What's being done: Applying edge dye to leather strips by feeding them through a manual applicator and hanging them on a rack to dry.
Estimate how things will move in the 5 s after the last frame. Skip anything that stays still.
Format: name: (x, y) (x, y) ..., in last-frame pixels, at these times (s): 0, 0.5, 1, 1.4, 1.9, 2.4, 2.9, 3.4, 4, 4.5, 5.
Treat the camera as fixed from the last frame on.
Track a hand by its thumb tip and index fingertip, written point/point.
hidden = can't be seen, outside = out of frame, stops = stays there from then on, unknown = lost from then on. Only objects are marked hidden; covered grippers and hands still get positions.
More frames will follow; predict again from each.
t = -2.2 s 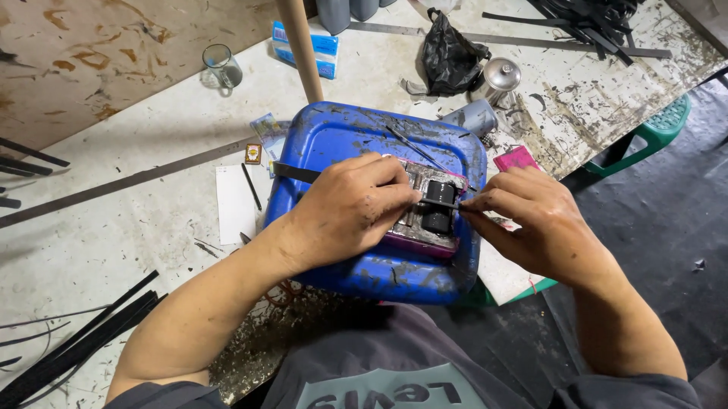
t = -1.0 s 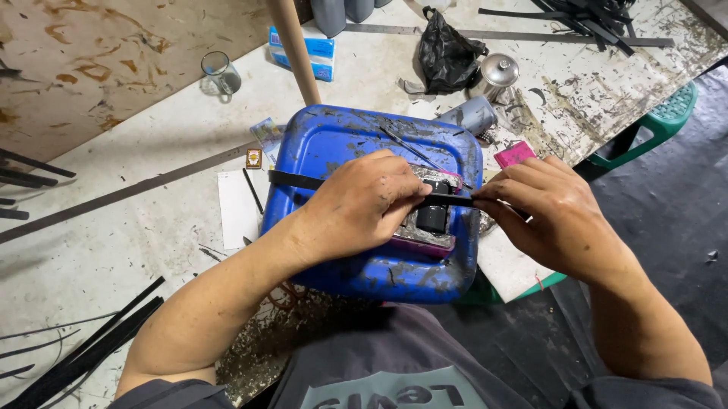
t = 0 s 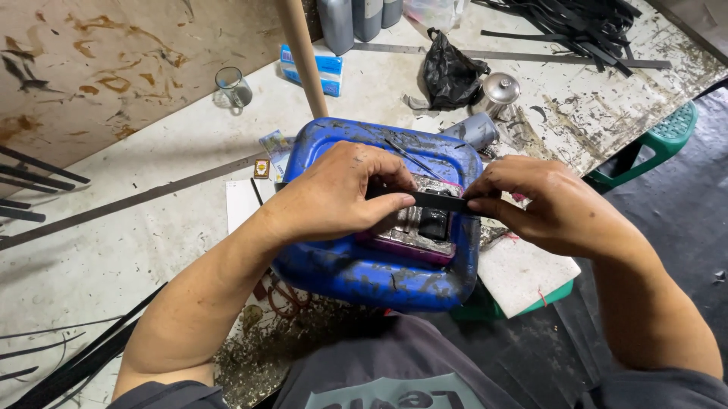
black leather strip: (430, 200) (393, 191) (375, 187) (376, 190) (403, 198) (427, 203) (437, 207) stops
left hand: (410, 199)/(410, 194) (372, 186)/(372, 183) (350, 180)/(353, 175) (351, 185)/(354, 181) (382, 196)/(379, 191) (411, 202)/(409, 198) (427, 206)/(423, 206) (426, 206)/(416, 206) (423, 208)/(413, 210) stops
right hand: (470, 211)/(470, 201) (431, 196)/(437, 194) (417, 194)/(418, 190) (418, 197)/(421, 192) (445, 207)/(452, 204) (469, 217)/(476, 216) (452, 214)/(455, 211) (470, 216)/(477, 216) (473, 217)/(479, 217) (485, 220)/(496, 223) (473, 219)/(480, 219)

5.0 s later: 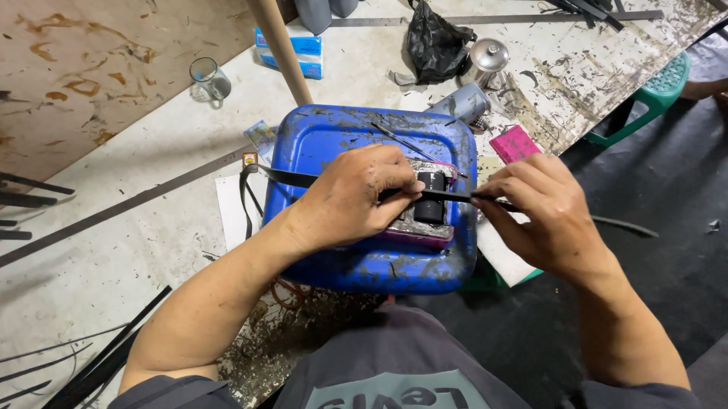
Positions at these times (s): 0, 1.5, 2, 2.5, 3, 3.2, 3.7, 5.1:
right hand: (473, 198)/(481, 198) (446, 202)/(451, 196) (465, 210)/(476, 210) (478, 218)/(492, 222) (474, 217)/(487, 220) (466, 212)/(475, 212) (476, 217)/(487, 219) (441, 204)/(452, 203)

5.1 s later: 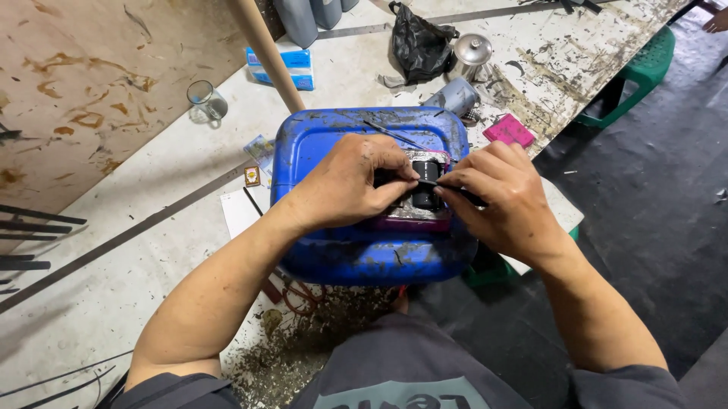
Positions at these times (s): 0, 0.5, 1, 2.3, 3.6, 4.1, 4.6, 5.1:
black leather strip: (428, 183) (432, 184) (441, 182) (425, 181) (435, 182) (431, 180) (426, 183) (406, 179)
left hand: (415, 184)/(411, 184) (410, 183)/(412, 183) (406, 182)/(411, 185) (412, 183)/(418, 183) (410, 180)/(414, 183) (411, 181)/(416, 182) (408, 180)/(416, 180) (325, 173)/(341, 154)
right hand: (438, 188)/(449, 185) (446, 190)/(455, 186) (466, 188)/(477, 191) (436, 183)/(440, 184) (454, 185)/(462, 187) (445, 182)/(453, 182) (438, 186)/(444, 186) (437, 185)/(444, 187)

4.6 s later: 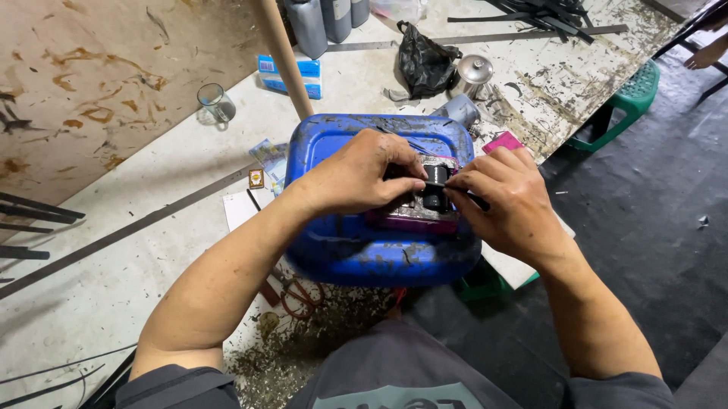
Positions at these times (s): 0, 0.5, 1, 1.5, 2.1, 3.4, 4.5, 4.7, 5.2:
black leather strip: (436, 185) (416, 181) (418, 182) (420, 178) (432, 182) (445, 183) (462, 185) (471, 187) (492, 185)
left hand: (419, 181)/(427, 182) (338, 173)/(354, 155) (370, 188)/(373, 182) (257, 158)/(258, 158) (410, 178)/(412, 177) (422, 182)/(422, 189) (430, 178)/(430, 186) (439, 179)/(442, 188) (432, 177)/(439, 181)
right hand: (447, 189)/(453, 189) (445, 188)/(453, 190) (443, 186)/(450, 188) (443, 185)/(449, 185) (448, 187)/(454, 188) (461, 183)/(465, 187) (477, 187)/(485, 187) (487, 188)/(499, 189) (510, 183)/(526, 190)

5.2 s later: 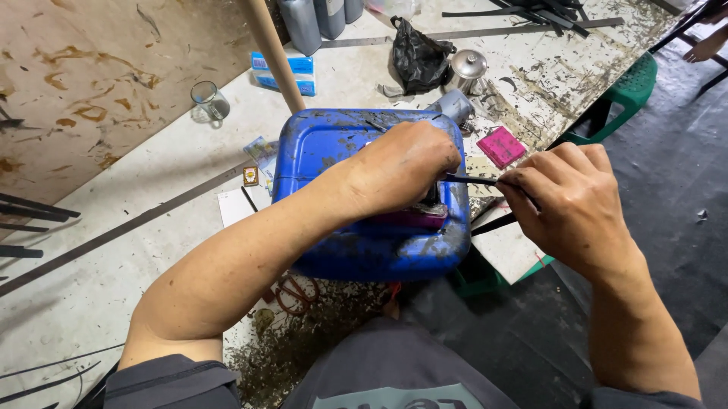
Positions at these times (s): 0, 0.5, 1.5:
black leather strip: (480, 181) (490, 174) (503, 176)
left hand: (421, 173)/(428, 177) (432, 168)/(437, 171) (448, 171)/(457, 169)
right hand: (498, 178)/(513, 184) (506, 169)/(527, 177) (523, 172)/(544, 189)

